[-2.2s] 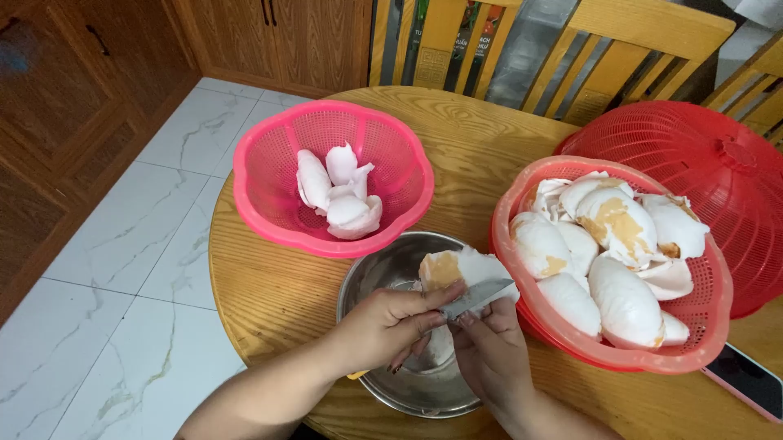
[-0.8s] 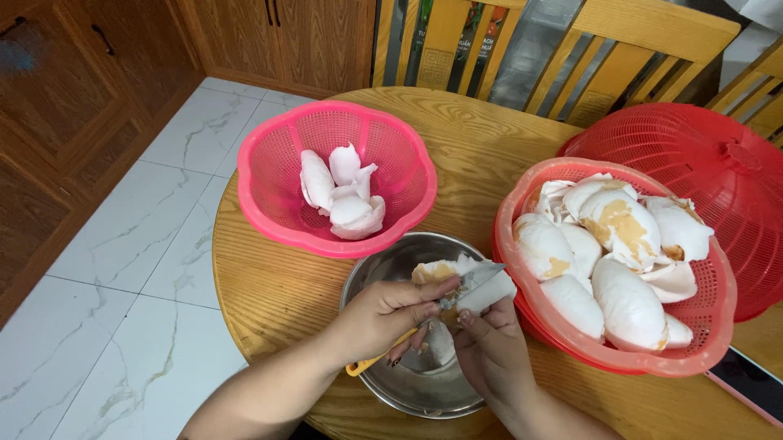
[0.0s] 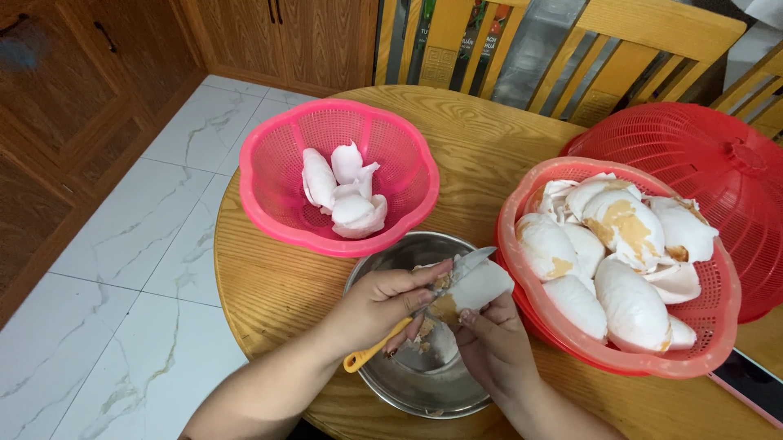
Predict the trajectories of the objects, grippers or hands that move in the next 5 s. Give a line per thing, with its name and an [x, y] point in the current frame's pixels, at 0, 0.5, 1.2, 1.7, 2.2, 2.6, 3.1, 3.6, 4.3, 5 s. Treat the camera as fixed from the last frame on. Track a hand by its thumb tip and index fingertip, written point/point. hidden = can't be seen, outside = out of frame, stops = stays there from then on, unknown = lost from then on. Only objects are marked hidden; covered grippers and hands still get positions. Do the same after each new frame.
small knife with yellow handle: [425, 302] [422, 280] [449, 327] [447, 318] [442, 312] [439, 311] [434, 307] stops
white coconut piece with brown skin: [467, 287] [510, 264] [488, 268] [481, 269] [477, 270] [478, 272] [470, 276] [471, 283] stops
left hand: [430, 294]/[452, 262] [440, 310]/[456, 293] [456, 337]/[474, 271] [454, 328]/[474, 278] [446, 320]/[472, 283] [444, 317]/[467, 280] [438, 313]/[463, 278] [441, 318]/[463, 283] [441, 314]/[461, 269] [437, 310]/[458, 264]
right hand: [463, 315]/[473, 272] [525, 280]/[528, 245] [516, 282]/[489, 255] [511, 293]/[484, 262] [505, 293]/[470, 268] [505, 297]/[473, 267] [493, 304]/[467, 268] [492, 311]/[455, 276] [470, 306]/[461, 279] [473, 308]/[468, 270]

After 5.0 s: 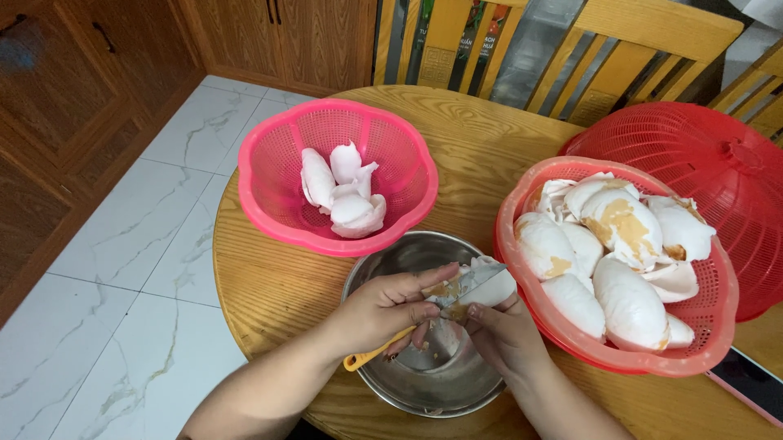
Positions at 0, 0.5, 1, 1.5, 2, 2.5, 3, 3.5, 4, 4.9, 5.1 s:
small knife with yellow handle: [431, 306] [416, 292] [431, 290] [402, 277] [391, 279] [405, 283] [439, 327] [439, 322] [439, 315] [434, 308] [430, 306]
white coconut piece with brown skin: [472, 286] [480, 277] [485, 264] [483, 264] [439, 282] [450, 306] [458, 293] [457, 292] [454, 292] [454, 297] [455, 299]
left hand: [434, 310]/[455, 264] [422, 288]/[439, 253] [446, 319]/[446, 327] [436, 299]/[419, 284] [422, 290]/[422, 287] [437, 303]/[447, 279] [445, 332]/[473, 284] [445, 327]/[472, 281] [443, 320]/[470, 286] [437, 311]/[464, 282] [434, 311]/[461, 278]
right hand: [471, 308]/[465, 270] [483, 294]/[482, 259] [519, 263]/[488, 247] [530, 269]/[495, 238] [471, 364]/[454, 361] [439, 339]/[443, 293] [449, 327]/[447, 301] [451, 325]/[444, 303] [449, 324]/[452, 314] [444, 324]/[449, 302] [444, 325]/[447, 297]

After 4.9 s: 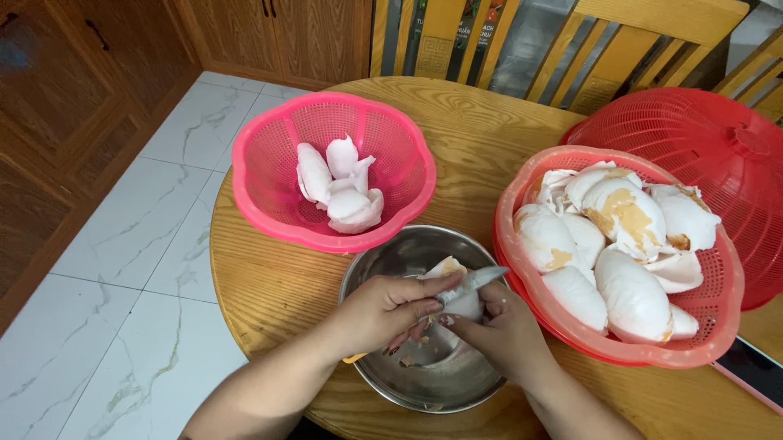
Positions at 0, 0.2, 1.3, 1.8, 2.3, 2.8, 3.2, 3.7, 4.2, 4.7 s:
small knife with yellow handle: [432, 303] [428, 301] [415, 272] [433, 313] [429, 311] [421, 297] [428, 312] [429, 307] [426, 305] [424, 317]
white coconut piece with brown skin: [453, 291] [454, 293] [468, 282] [467, 272] [463, 277] [463, 284] [462, 278] [462, 283] stops
left hand: [435, 306]/[462, 276] [432, 306]/[459, 272] [415, 281]/[441, 264] [443, 322]/[469, 272] [440, 323]/[464, 274] [429, 305]/[452, 264] [442, 321]/[462, 263] [438, 316]/[459, 267] [433, 308]/[458, 274] [435, 326]/[453, 253]
right hand: [443, 319]/[448, 296] [443, 320]/[446, 292] [461, 310]/[460, 271] [463, 307]/[467, 279] [458, 311]/[462, 280] [454, 316]/[457, 271] [456, 311]/[459, 279] [453, 315]/[466, 283] [453, 320]/[461, 291] [460, 317]/[455, 279]

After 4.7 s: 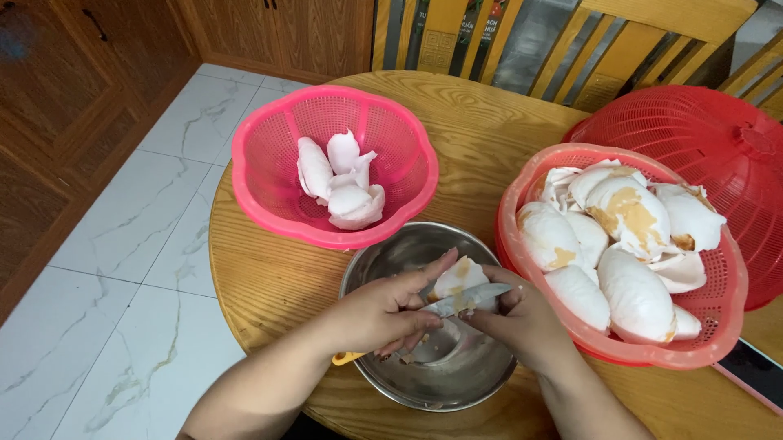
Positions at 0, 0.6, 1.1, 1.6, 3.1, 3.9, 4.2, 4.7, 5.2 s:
small knife with yellow handle: [425, 314] [423, 306] [423, 307] [417, 303] [409, 278] [407, 262] [416, 255] [453, 315] [449, 314]
white coconut piece with brown skin: [462, 285] [462, 302] [459, 311] [464, 305] [481, 297] [515, 256] [510, 271] [487, 288] [492, 281]
left hand: [435, 323]/[454, 250] [433, 314]/[457, 269] [433, 313]/[451, 285] [425, 309]/[441, 239] [424, 294]/[447, 263] [420, 277]/[444, 279] [439, 256]/[437, 250] [462, 322]/[491, 260] [459, 325]/[487, 264]
right hand: [460, 315]/[456, 277] [459, 327]/[448, 303] [456, 336]/[447, 318] [470, 328]/[473, 306] [485, 320]/[474, 281] [550, 238]/[528, 227] [514, 279]/[511, 239] [478, 310]/[488, 275] [487, 306]/[499, 249]

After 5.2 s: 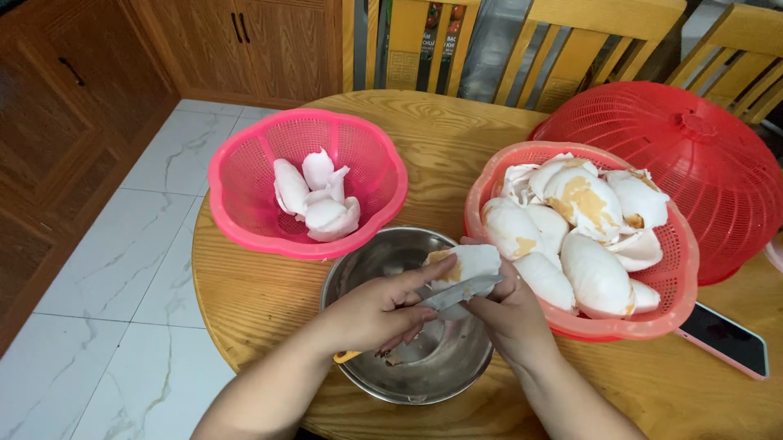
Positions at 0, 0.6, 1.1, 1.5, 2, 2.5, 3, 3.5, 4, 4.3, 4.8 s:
small knife with yellow handle: [422, 307] [425, 306] [425, 300] [424, 302] [425, 307] [424, 302] [418, 294] [406, 286] [421, 304] [417, 298] [422, 311]
left hand: [432, 316]/[453, 257] [434, 314]/[459, 272] [432, 305]/[456, 276] [433, 313]/[448, 258] [433, 317]/[458, 274] [432, 310]/[456, 272] [424, 303]/[444, 261] [411, 287]/[427, 245] [433, 315]/[451, 259] [428, 304]/[451, 264] [434, 317]/[444, 248]
right hand: [459, 297]/[466, 244] [456, 300]/[462, 254] [453, 304]/[462, 257] [464, 297]/[468, 257] [470, 299]/[470, 254] [466, 300]/[469, 253] [461, 307]/[461, 258] [463, 306]/[463, 249] [461, 301]/[463, 259] [457, 305]/[458, 264] [467, 300]/[460, 253]

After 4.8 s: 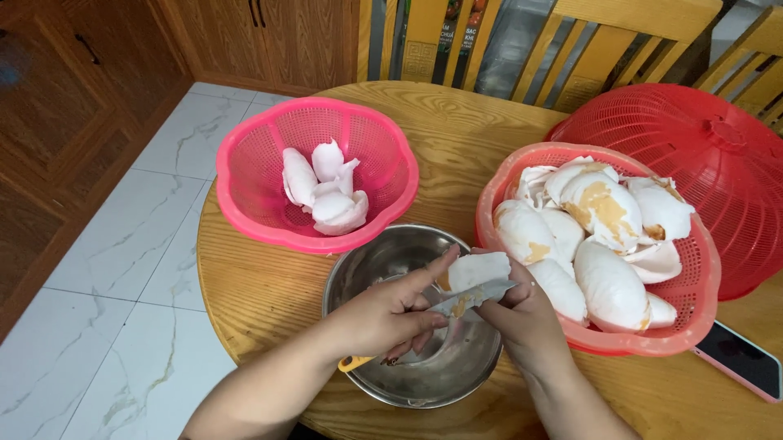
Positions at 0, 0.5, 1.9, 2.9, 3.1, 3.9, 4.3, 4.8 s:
small knife with yellow handle: [429, 314] [417, 291] [418, 286] [431, 314] [431, 311] [423, 307] [427, 313] [421, 306]
white coconut piece with brown skin: [473, 276] [466, 292] [472, 284] [469, 287] [468, 288] [470, 289] [470, 285] [467, 293]
left hand: [441, 321]/[455, 249] [430, 291]/[447, 251] [432, 292]/[446, 245] [439, 325]/[454, 260] [437, 321]/[454, 264] [433, 316]/[452, 255] [438, 324]/[456, 255] [431, 314]/[453, 274]
right hand: [476, 304]/[472, 256] [462, 310]/[459, 274] [494, 282]/[488, 242] [474, 307]/[472, 268] [471, 306]/[467, 277] [473, 297]/[482, 259] [475, 293]/[480, 265] [471, 303]/[480, 268]

